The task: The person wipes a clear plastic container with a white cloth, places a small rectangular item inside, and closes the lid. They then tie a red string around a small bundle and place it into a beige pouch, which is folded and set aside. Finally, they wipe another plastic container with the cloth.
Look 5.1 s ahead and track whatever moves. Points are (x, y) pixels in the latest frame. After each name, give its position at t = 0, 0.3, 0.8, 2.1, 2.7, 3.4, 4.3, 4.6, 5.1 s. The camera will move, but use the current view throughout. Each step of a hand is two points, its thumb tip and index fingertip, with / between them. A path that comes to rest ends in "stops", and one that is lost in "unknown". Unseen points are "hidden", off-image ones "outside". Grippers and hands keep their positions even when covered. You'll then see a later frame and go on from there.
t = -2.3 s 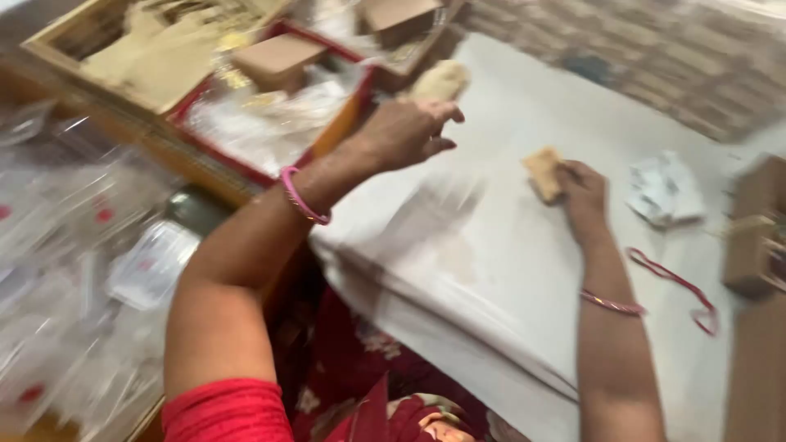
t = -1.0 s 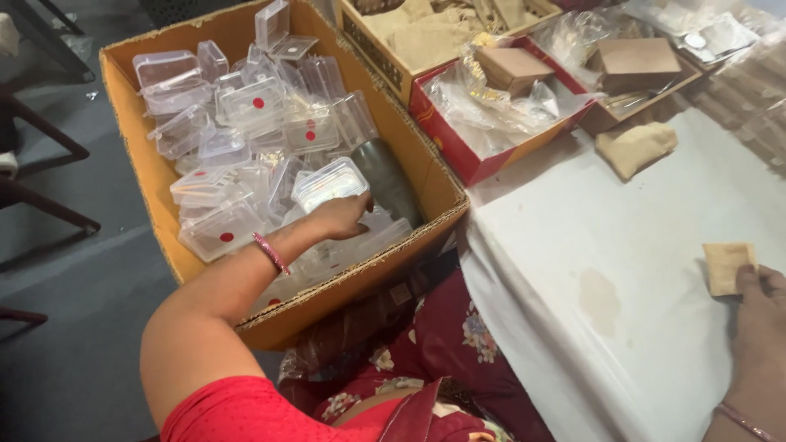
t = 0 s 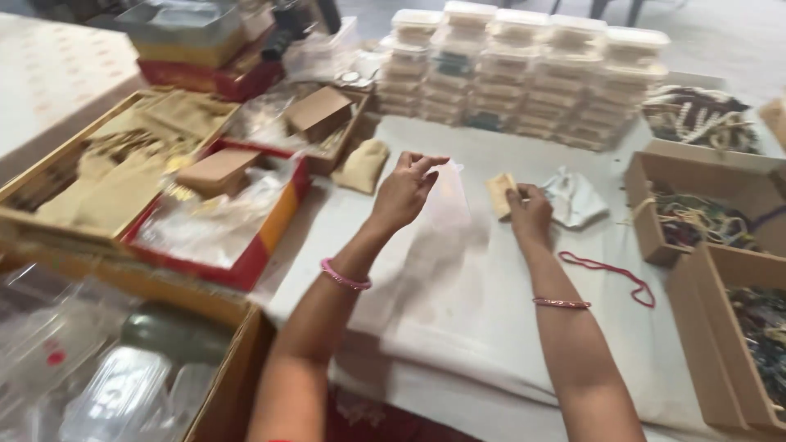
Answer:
clear plastic hinged container: (445, 190) (466, 184) (461, 191) (455, 197) (459, 198) (463, 200) (455, 202) (458, 201) (462, 199)
white wiping cloth: (574, 199) (574, 199) (574, 199) (467, 186) (470, 190) (489, 183) (463, 196) (474, 193) (484, 197)
folded flat beige pouch: (502, 195) (529, 189) (513, 194) (497, 190) stops
left hand: (436, 174)/(446, 159) (444, 178)/(446, 150) (449, 186)/(436, 167) (464, 219)/(450, 162) (462, 225)/(455, 174) (458, 224)/(461, 175) (461, 222)/(457, 175) (462, 226)/(459, 175) (460, 230)/(460, 175)
right hand: (510, 191)/(517, 188) (535, 194)/(543, 187) (528, 197)/(528, 194) (478, 204)/(470, 189) (479, 200)/(473, 183) (495, 202)/(487, 186) (469, 205)/(465, 190) (467, 209)/(470, 189) (488, 207)/(479, 200)

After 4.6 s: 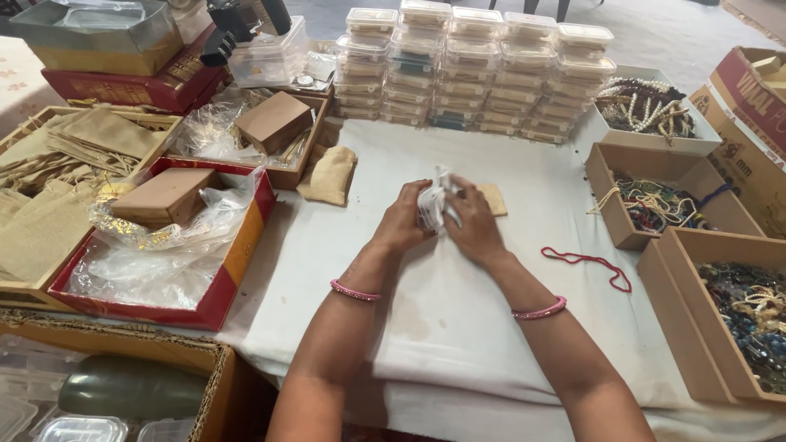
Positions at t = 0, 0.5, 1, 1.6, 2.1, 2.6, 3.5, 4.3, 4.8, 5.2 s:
clear plastic hinged container: (431, 207) (435, 205) (424, 182) (439, 183) (438, 185) (440, 193) (430, 185) (428, 184) (423, 177) (421, 178)
white wiping cloth: (445, 196) (454, 200) (412, 198) (425, 195) (451, 195) (454, 183) (427, 201) (444, 203) (435, 199) (422, 213)
left hand: (439, 232)/(429, 182) (437, 236)/(431, 181) (421, 187)/(428, 182) (406, 179)/(432, 176) (414, 181)/(436, 173) (424, 182)/(446, 173) (411, 179)/(431, 168) (406, 176)/(437, 169) (410, 179)/(440, 172) (402, 175)/(438, 179)
right hand: (442, 214)/(442, 195) (462, 211)/(452, 204) (430, 220)/(417, 197) (430, 222)/(413, 191) (449, 211)/(450, 190) (458, 201)/(458, 173) (433, 221)/(425, 209) (444, 215)/(444, 200) (438, 213)/(444, 199) (431, 229)/(418, 211)

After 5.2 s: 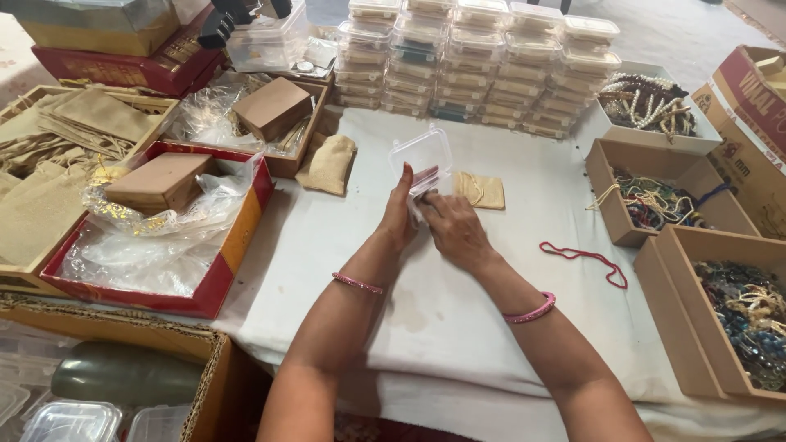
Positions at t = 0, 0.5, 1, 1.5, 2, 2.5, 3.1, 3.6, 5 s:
clear plastic hinged container: (422, 168) (443, 176) (425, 166) (420, 165) (416, 161) (447, 172) (442, 181) (432, 170) (435, 168)
white wiping cloth: (424, 204) (445, 213) (435, 199) (434, 193) (439, 205) (458, 172) (453, 175) (430, 189) (459, 174)
left hand: (403, 164)/(438, 170) (438, 187)/(450, 181) (425, 173)/(437, 163) (422, 176)/(437, 166) (429, 173)/(419, 150) (442, 191)/(444, 158) (444, 201)/(446, 188) (420, 177)/(433, 169) (447, 189)/(418, 143)
right hand: (431, 220)/(419, 201) (434, 213)/(439, 202) (428, 209)/(431, 194) (430, 209)/(440, 179) (438, 211)/(430, 198) (455, 191)/(462, 160) (456, 194)/(460, 166) (427, 223)/(422, 208) (455, 188)/(466, 172)

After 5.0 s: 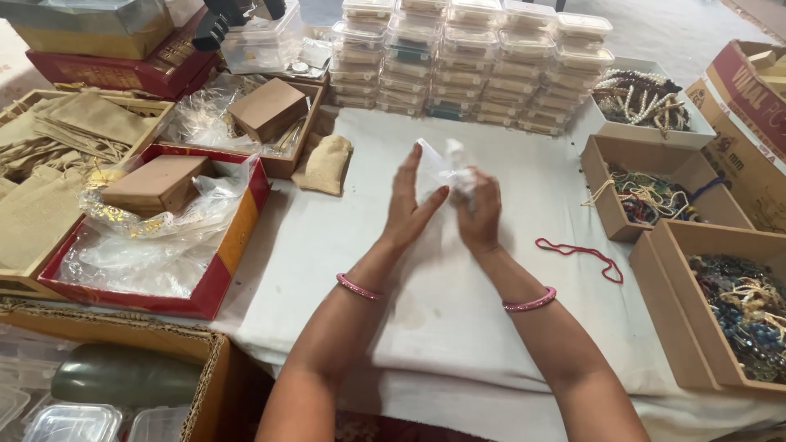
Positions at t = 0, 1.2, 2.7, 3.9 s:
clear plastic hinged container: (434, 169) (433, 182) (437, 170) (446, 184)
white wiping cloth: (458, 176) (445, 181) (429, 178) (473, 173)
left hand: (446, 190)/(417, 145) (421, 175)/(440, 159) (403, 173)/(438, 162) (452, 195)/(451, 164)
right hand: (454, 189)/(465, 173) (457, 200)/(452, 176) (435, 208)/(418, 192) (479, 193)/(473, 166)

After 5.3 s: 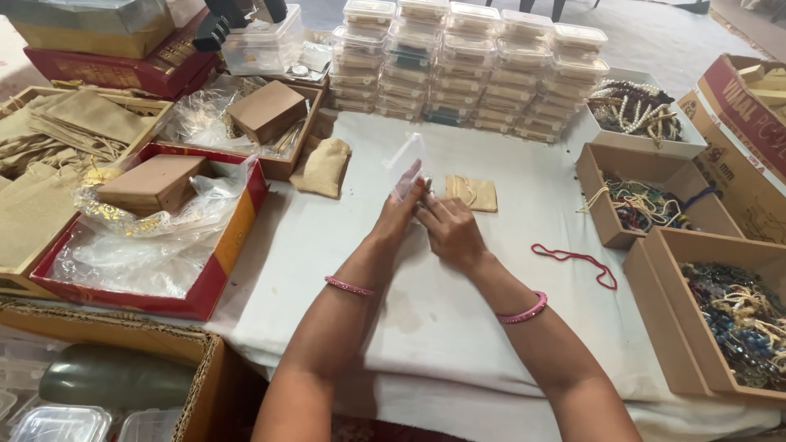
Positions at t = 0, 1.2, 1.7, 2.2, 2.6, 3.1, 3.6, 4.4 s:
clear plastic hinged container: (407, 171) (422, 177) (385, 161) (394, 157) (395, 156) (422, 171) (383, 156) (436, 194)
white wiping cloth: (426, 196) (444, 199) (401, 196) (412, 179) (418, 194) (459, 167) (416, 181) (454, 176)
left hand: (420, 179)/(420, 161) (431, 188)/(441, 181) (368, 161)/(400, 147) (386, 164)/(413, 154) (384, 164)/(409, 149) (439, 198)/(444, 172) (404, 165)/(388, 139) (444, 218)/(446, 195)
right hand: (428, 217)/(418, 208) (453, 199)/(451, 182) (413, 219)/(401, 196) (401, 235)/(416, 175) (396, 251)/(393, 202) (446, 197)/(465, 152) (414, 221)/(417, 182) (459, 192)/(447, 172)

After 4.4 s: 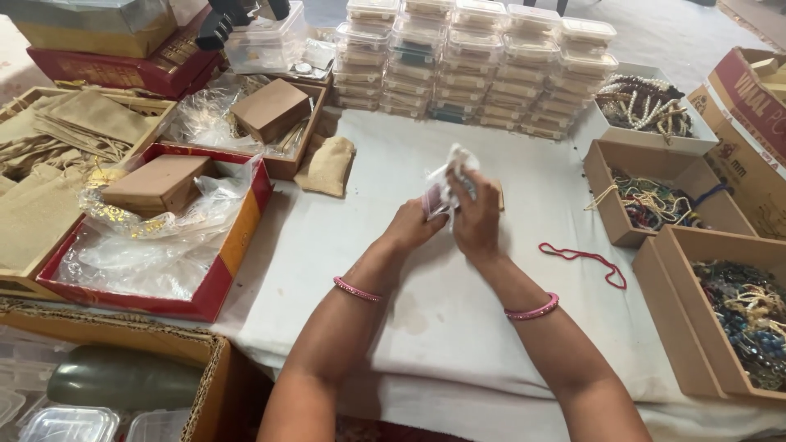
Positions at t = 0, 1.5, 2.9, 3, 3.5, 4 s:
clear plastic hinged container: (438, 193) (435, 181) (443, 193) (447, 194) (431, 176) (440, 192)
white wiping cloth: (456, 176) (469, 181) (463, 175) (475, 172) (431, 199) (462, 179)
left hand: (447, 217)/(448, 194) (447, 207)/(442, 164) (449, 221)/(449, 180) (448, 224)/(453, 174) (439, 206)/(435, 160) (455, 215)/(454, 176)
right hand: (461, 192)/(448, 171) (475, 201)/(460, 178) (473, 201)/(456, 178) (481, 197)/(467, 172) (441, 214)/(425, 208) (464, 197)/(455, 182)

